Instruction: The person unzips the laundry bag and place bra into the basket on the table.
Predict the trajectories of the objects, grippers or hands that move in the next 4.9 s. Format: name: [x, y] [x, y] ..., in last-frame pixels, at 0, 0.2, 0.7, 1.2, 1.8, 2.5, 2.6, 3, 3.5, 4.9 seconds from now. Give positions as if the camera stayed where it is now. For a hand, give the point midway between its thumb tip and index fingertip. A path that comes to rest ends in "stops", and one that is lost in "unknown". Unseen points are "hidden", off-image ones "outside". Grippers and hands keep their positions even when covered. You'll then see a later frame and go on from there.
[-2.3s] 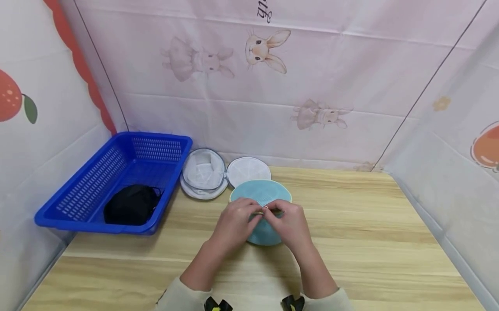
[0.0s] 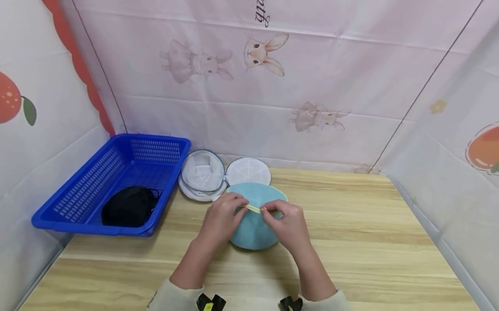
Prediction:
left hand: [246, 207] [253, 212] [247, 210] [255, 211] [254, 211] [249, 209] [254, 212] [254, 212] [241, 205] [252, 211]
right hand: [259, 210] [257, 212] [266, 207] [264, 208] [268, 206] [264, 208] [262, 210] [269, 207] [276, 204] [267, 203]

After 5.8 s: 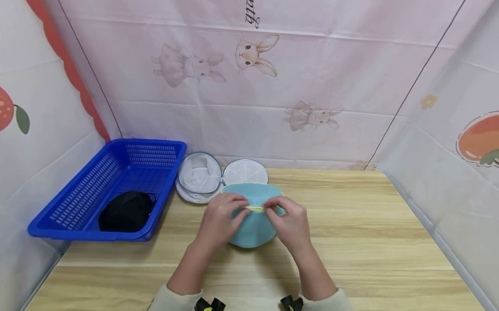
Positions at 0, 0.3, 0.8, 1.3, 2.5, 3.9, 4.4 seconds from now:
right hand: [261, 206] [260, 207] [264, 207] [253, 213] [266, 207] [261, 207] [258, 208]

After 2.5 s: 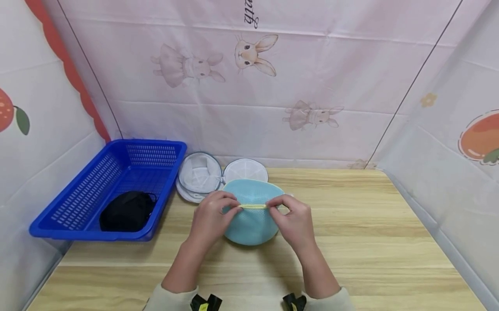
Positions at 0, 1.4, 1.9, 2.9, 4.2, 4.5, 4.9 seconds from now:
left hand: [237, 207] [243, 210] [248, 213] [239, 215] [229, 200] [232, 206] [228, 208]
right hand: [265, 206] [261, 207] [258, 208] [253, 216] [247, 221] [246, 219] [270, 202]

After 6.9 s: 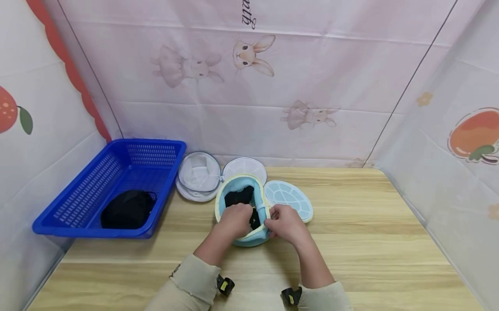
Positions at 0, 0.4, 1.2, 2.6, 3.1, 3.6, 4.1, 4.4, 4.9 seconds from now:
teal mesh laundry bag with yellow zipper: [244, 215] [245, 214] [243, 211] [244, 210] [245, 209] [244, 208] [243, 216] [245, 214] [269, 205]
rolled yellow and black bra: [254, 219] [254, 213] [195, 167] [153, 188] stops
small folded black garment: [239, 196] [239, 196] [239, 196] [239, 196] [247, 189] [247, 190] [223, 172] [165, 169] [104, 191]
left hand: [245, 224] [248, 218] [201, 165] [214, 183] [242, 200] [244, 200] [223, 175] [164, 169] [100, 190]
right hand: [264, 220] [269, 217] [271, 214] [270, 215] [269, 215] [269, 215] [271, 214] [275, 211] [301, 196]

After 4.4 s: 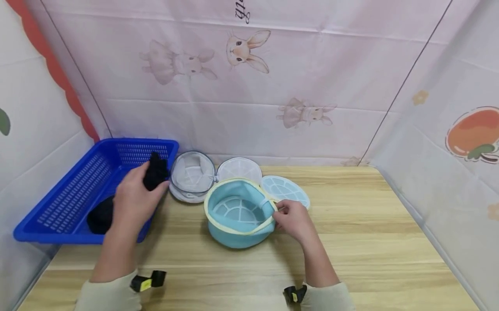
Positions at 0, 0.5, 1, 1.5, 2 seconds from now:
teal mesh laundry bag with yellow zipper: [240, 215] [265, 205] [296, 180] [294, 180] [284, 181]
small folded black garment: [155, 172] [90, 195] [84, 207] [68, 215] [68, 215]
left hand: [155, 171] [88, 193] [99, 191] [110, 186] [139, 184]
right hand: [271, 212] [297, 196] [307, 199] [299, 199] [299, 195]

